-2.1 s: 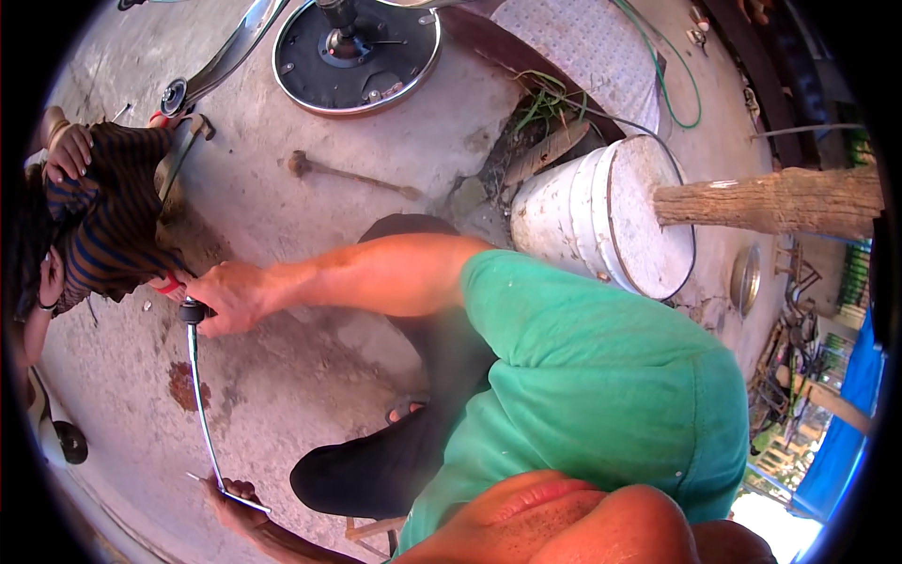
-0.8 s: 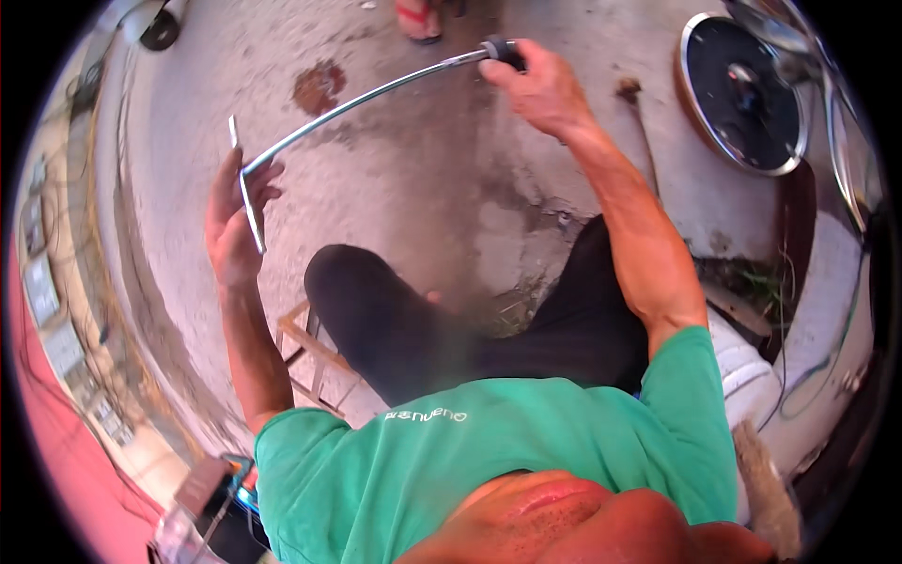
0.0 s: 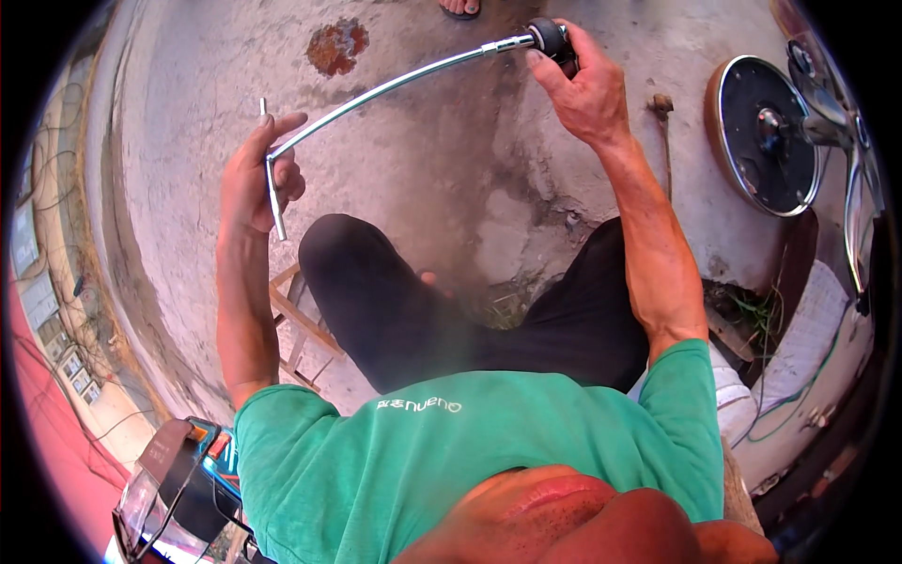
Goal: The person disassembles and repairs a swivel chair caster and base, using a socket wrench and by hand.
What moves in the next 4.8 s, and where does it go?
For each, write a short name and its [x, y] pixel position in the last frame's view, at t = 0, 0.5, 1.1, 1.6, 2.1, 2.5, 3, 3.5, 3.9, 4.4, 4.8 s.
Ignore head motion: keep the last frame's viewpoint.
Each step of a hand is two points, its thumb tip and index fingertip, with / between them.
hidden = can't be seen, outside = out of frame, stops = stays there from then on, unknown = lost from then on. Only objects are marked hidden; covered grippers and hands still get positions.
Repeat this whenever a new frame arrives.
chrome T-handle socket wrench: [383, 89] [385, 59] [389, 68] [342, 135] [386, 148] [365, 97] [380, 113] [442, 64] [442, 60] [447, 72] [372, 75]
black caster wheel: [551, 39] [561, 42] [556, 37] [544, 46] [539, 50] [549, 46] [524, 58] [483, 92] [477, 101] [473, 108] [559, 63]
left hand: [267, 118]/[302, 120] [264, 140]/[263, 104] [253, 116]/[268, 101] [342, 143]/[346, 140] [369, 150]/[365, 155] [258, 165]/[272, 153] [306, 165]/[317, 151] [470, 102]/[466, 84] [460, 108]/[458, 93] [461, 111]/[455, 95] [322, 117]/[336, 111]
right hand: [529, 53]/[546, 25] [544, 47]/[550, 45] [535, 44]/[551, 32] [542, 47]/[528, 54] [549, 49]/[516, 49] [531, 63]/[535, 41] [510, 77]/[521, 32] [474, 120]/[480, 68] [468, 133]/[475, 80] [462, 133]/[470, 92] [544, 70]/[547, 63]

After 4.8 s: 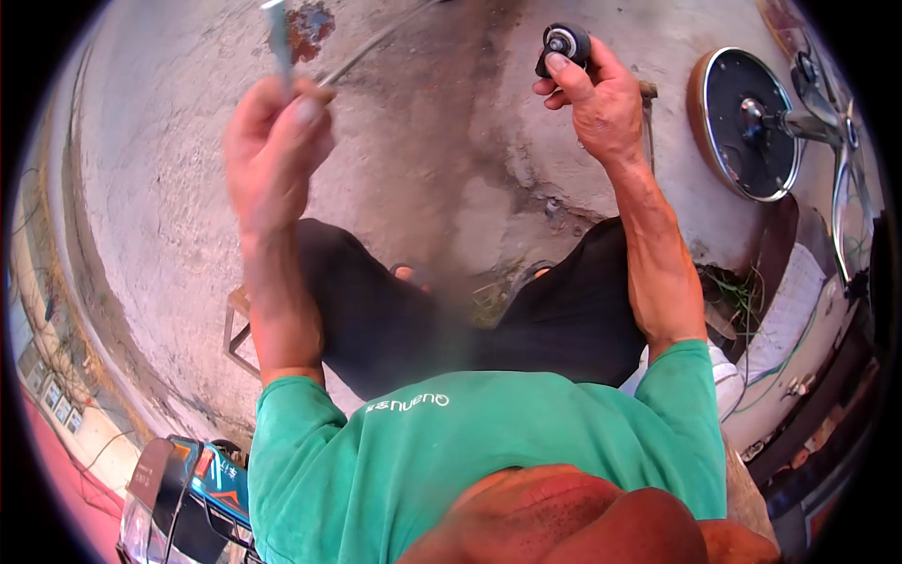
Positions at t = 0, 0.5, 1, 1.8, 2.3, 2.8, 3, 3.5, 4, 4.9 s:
chrome T-handle socket wrench: [359, 52] [367, 95] [381, 109] [375, 96] [366, 99] [357, 112] [354, 118] [346, 134] [372, 151] [456, 157]
black caster wheel: [562, 48] [571, 40] [569, 39] [562, 40] [540, 41] [541, 52] [539, 62] [550, 96] [580, 135] [631, 167]
left hand: [298, 102]/[314, 95] [190, 244]/[229, 214] [189, 259]/[230, 229] [207, 160]/[251, 155] [228, 171]/[205, 140] [199, 181]/[252, 164] [201, 193]/[228, 172] [159, 226]/[181, 194] [140, 230]/[176, 184] [280, 231]/[322, 110]
right hand: [549, 55]/[547, 47] [561, 50]/[556, 35] [558, 49]/[552, 33] [544, 59]/[548, 38] [527, 63]/[541, 30] [533, 76]/[543, 40] [529, 81]/[536, 40] [538, 117]/[560, 68] [571, 149]/[588, 113] [611, 183]/[627, 154]

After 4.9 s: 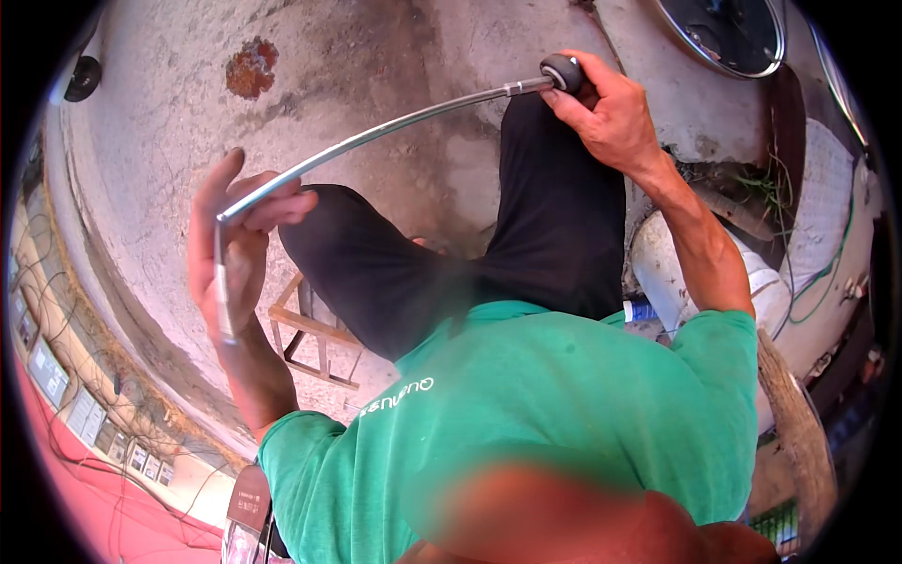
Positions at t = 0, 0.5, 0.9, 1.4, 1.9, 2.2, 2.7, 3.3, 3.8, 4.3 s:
chrome T-handle socket wrench: [369, 134] [390, 124] [397, 129] [368, 137] [346, 115] [351, 111] [394, 149] stops
black caster wheel: [564, 73] [564, 61] [543, 54] [496, 34] [465, 19] [481, 6] [378, 41] [294, 104] [316, 97] [335, 98]
small metal ring spanner: hidden hidden hidden hidden [496, 79] [493, 61] [417, 106] [335, 134] [358, 116] [389, 115]
left hand: [218, 253]/[235, 154] [272, 192]/[268, 171] [275, 204]/[294, 226] [270, 233]/[290, 240] [276, 215]/[294, 211] [298, 170]/[309, 178] [334, 142]/[323, 115] [283, 117]/[300, 66] [288, 102]/[307, 67] [335, 108]/[323, 85]
right hand: [547, 98]/[555, 63] [552, 84]/[560, 51] [536, 73]/[541, 39] [496, 52]/[489, 17] [474, 38]/[468, 26] outside/[488, 3] [395, 53]/[392, 55] [297, 108]/[308, 87] [319, 86]/[331, 79] [342, 89]/[356, 80]

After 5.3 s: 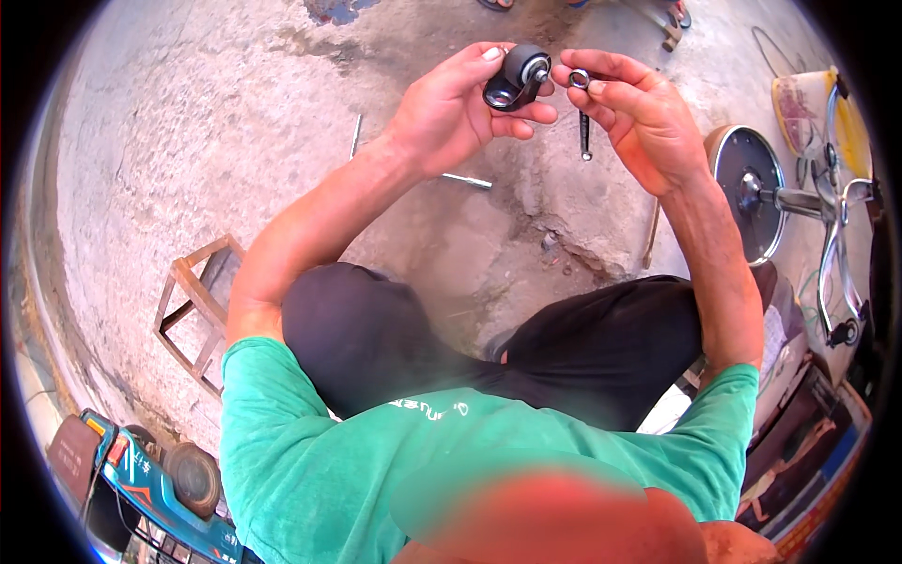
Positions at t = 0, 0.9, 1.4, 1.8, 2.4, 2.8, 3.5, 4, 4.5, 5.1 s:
chrome T-handle socket wrench: [454, 176] [454, 176] [454, 176] [454, 176] [454, 176] [454, 176] [417, 169] [386, 153] [397, 111] [395, 127]
black caster wheel: [519, 76] [525, 68] [528, 85] [533, 97] [539, 99] [544, 93] [560, 82] [571, 71] [577, 68] [570, 78]
small metal ring spanner: [584, 121] [592, 151] [566, 98] [579, 118] [585, 166] [576, 157] [586, 147] [592, 134] [595, 135] [591, 142]
left hand: [489, 50]/[533, 55] [497, 85]/[524, 34] [510, 106]/[533, 52] [501, 115]/[531, 73] [512, 108]/[562, 70] [492, 71]/[502, 23] [346, 174]/[342, 161] [335, 161]/[347, 152] [240, 186]/[256, 147] [272, 203]/[278, 154]
right hand: [599, 83]/[572, 60] [569, 90]/[553, 75] [569, 115]/[549, 78] [564, 142]/[552, 91] [555, 92]/[537, 90] [566, 85]/[537, 77] [582, 76]/[554, 72] [594, 67]/[567, 60] [596, 62]/[573, 59] [586, 67]/[562, 67]

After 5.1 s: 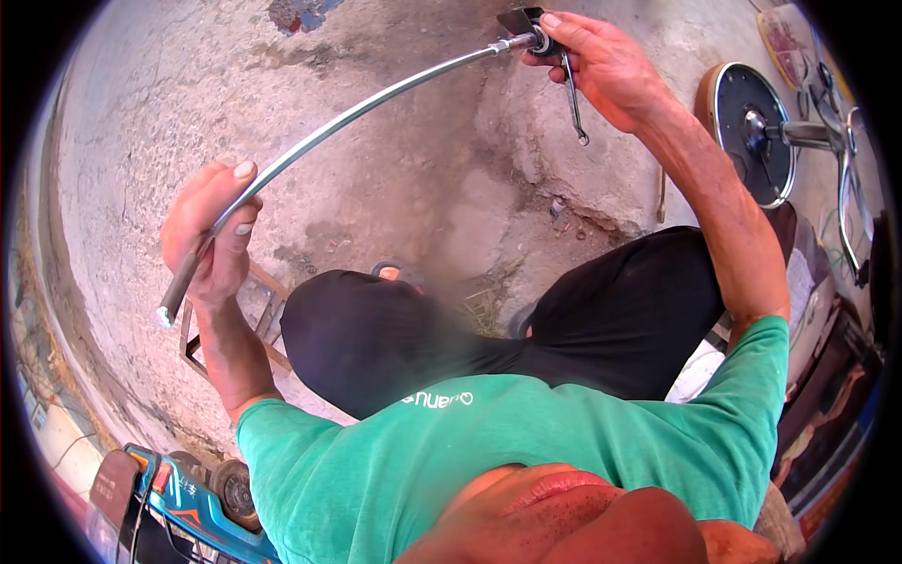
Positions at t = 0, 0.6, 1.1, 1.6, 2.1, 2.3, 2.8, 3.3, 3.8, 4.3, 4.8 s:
chrome T-handle socket wrench: [352, 113] [368, 61] [362, 65] [345, 61] [342, 40] [332, 8] outside outside [393, 15] [380, 24] outside
black caster wheel: [534, 32] [544, 8] outside outside outside outside outside outside outside outside outside
small metal ring spanner: [571, 93] [575, 72] outside outside [550, 8] [562, 22] [586, 52] hidden hidden hidden hidden
left hand: [246, 209]/[245, 163] [210, 146]/[253, 145] [231, 165]/[267, 169] [197, 168]/[242, 160] [188, 150]/[190, 105] [147, 146]/[151, 80] [251, 105]/outside [245, 55]/[245, 15] [225, 84]/[287, 127] [210, 79]/[279, 105] [236, 126]/[213, 67]
right hand: [547, 17]/[524, 24] outside outside outside outside outside outside outside outside outside outside

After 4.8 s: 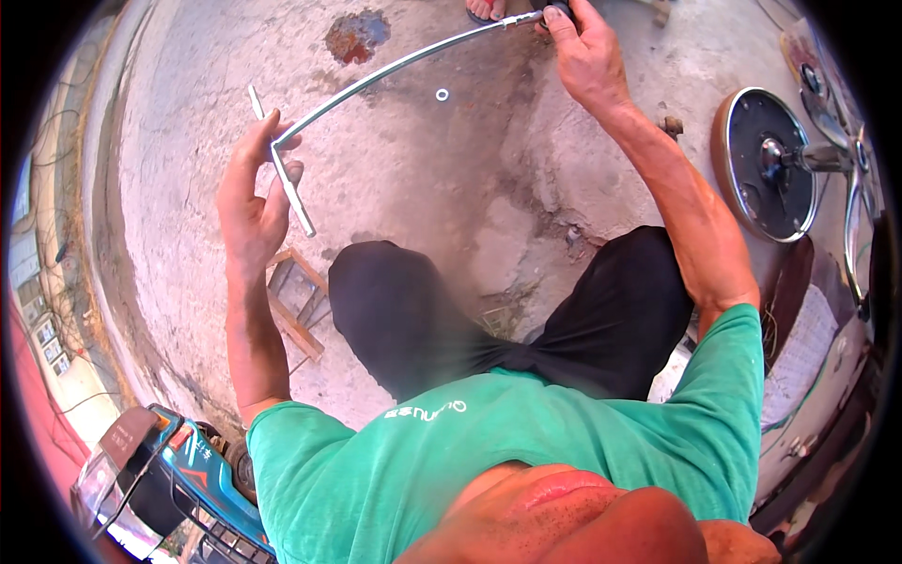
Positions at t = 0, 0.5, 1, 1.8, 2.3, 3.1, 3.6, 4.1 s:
chrome T-handle socket wrench: [390, 68] [389, 72] [391, 65] [376, 75] [382, 87] [380, 88] [375, 88] [386, 88]
black caster wheel: [555, 11] [553, 23] [550, 20] hidden hidden hidden [535, 36] [537, 32]
left hand: [291, 160]/[274, 116] [275, 128]/[299, 118] [279, 166]/[275, 138] [287, 178]/[270, 140] [258, 143]/[279, 128] [261, 144]/[293, 140] [272, 183]/[256, 142] [265, 157]/[278, 141]
right hand: [556, 9]/outside [544, 14]/outside [554, 9]/outside [542, 13]/outside [536, 19]/outside [539, 15]/[525, 2] stops

